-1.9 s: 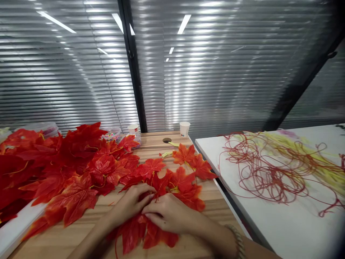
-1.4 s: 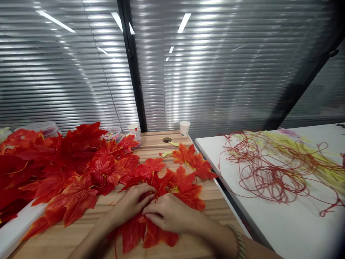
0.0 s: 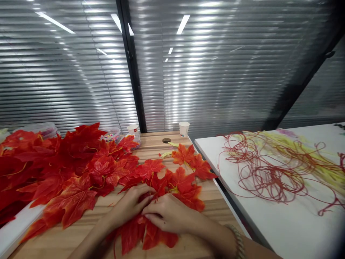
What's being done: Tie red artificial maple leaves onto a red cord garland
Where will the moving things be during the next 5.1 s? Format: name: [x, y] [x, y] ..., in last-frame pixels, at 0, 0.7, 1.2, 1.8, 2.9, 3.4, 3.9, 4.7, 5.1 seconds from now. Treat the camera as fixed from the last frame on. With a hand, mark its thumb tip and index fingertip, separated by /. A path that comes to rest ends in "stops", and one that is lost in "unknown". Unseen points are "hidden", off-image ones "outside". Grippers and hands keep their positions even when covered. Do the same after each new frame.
red cord garland with maple leaves: [167, 198] [167, 198] [166, 198] [166, 200] [160, 192] [159, 194] [159, 194] [162, 194] [162, 191]
left hand: [151, 196]/[156, 197] [150, 197]/[157, 197] [150, 197]/[156, 196] [151, 196]/[155, 197] [147, 185]/[147, 184] [152, 188]/[153, 187] [150, 187]/[150, 184] [153, 195]/[151, 189] [153, 193]/[151, 189]
right hand: [150, 216]/[145, 220] [150, 216]/[146, 221] [150, 217]/[145, 221] [149, 213]/[140, 214] [152, 203]/[144, 203] [153, 203]/[144, 203] [151, 207]/[142, 206] [150, 203]/[140, 203] [153, 199]/[143, 198]

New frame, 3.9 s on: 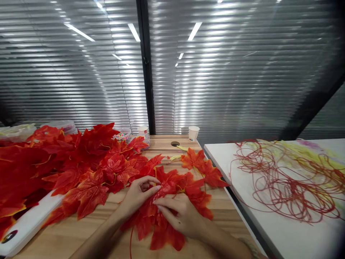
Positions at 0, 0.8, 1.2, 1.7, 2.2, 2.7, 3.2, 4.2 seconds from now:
left hand: [161, 188]/[160, 186] [164, 196]/[161, 190] [164, 195]/[162, 190] [164, 197]/[159, 192] [163, 193]/[159, 188] [167, 204]/[165, 195] [163, 203]/[166, 196] [162, 192]/[162, 192]
right hand: [162, 208]/[153, 207] [162, 204]/[152, 203] [164, 201]/[155, 199] [164, 202]/[154, 200] [164, 200]/[155, 197] [161, 212]/[150, 208] [160, 216]/[149, 213] [170, 198]/[161, 193]

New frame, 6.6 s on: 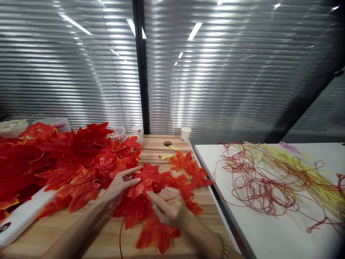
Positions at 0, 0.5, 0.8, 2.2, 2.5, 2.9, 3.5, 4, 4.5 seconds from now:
left hand: [141, 179]/[143, 166] [150, 191]/[150, 169] [152, 194]/[151, 172] [150, 188]/[149, 178] [149, 188]/[150, 185] [147, 188]/[149, 180] [144, 191]/[148, 187] [142, 179]/[141, 179] [141, 180]/[139, 164]
right hand: [153, 200]/[147, 193] [161, 182]/[154, 175] [161, 176]/[158, 169] [149, 194]/[145, 179] [152, 192]/[145, 180] [154, 190]/[145, 183] [152, 192]/[147, 192] [158, 180]/[153, 183] [165, 176]/[162, 162]

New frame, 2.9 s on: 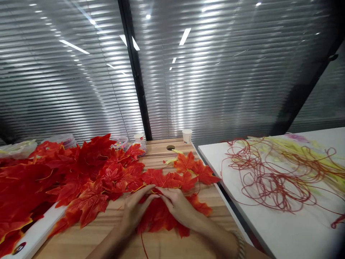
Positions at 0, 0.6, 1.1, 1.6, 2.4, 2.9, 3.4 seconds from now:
red cord garland with maple leaves: [168, 199] [167, 200] [162, 200] [163, 196] [165, 195] [175, 195] [174, 195]
large loose red maple leaf: hidden hidden hidden hidden [74, 181] [130, 203] [107, 206]
left hand: [154, 196]/[154, 187] [151, 199]/[154, 194] [148, 187]/[147, 187] [147, 188]/[144, 172] [126, 177]/[124, 187] [140, 191]/[134, 197] [116, 195]/[117, 192]
right hand: [161, 197]/[151, 191] [159, 199]/[154, 199] [164, 186]/[159, 189] [170, 182]/[166, 168] [175, 179]/[169, 167] [187, 173]/[182, 160] [181, 173]/[182, 157]

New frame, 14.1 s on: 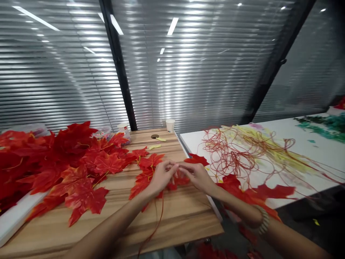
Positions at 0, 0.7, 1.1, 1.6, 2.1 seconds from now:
red cord garland with maple leaves: [178, 176] [164, 167] [156, 171] [155, 167] [155, 168]
left hand: [180, 164]/[180, 168] [149, 166]/[152, 163] [148, 165]/[150, 165] [144, 157]/[141, 159] [146, 158]/[143, 162]
right hand: [180, 169]/[176, 170] [159, 158]/[158, 159] [149, 160]/[149, 163] [149, 164]/[147, 167] [151, 162]/[150, 165]

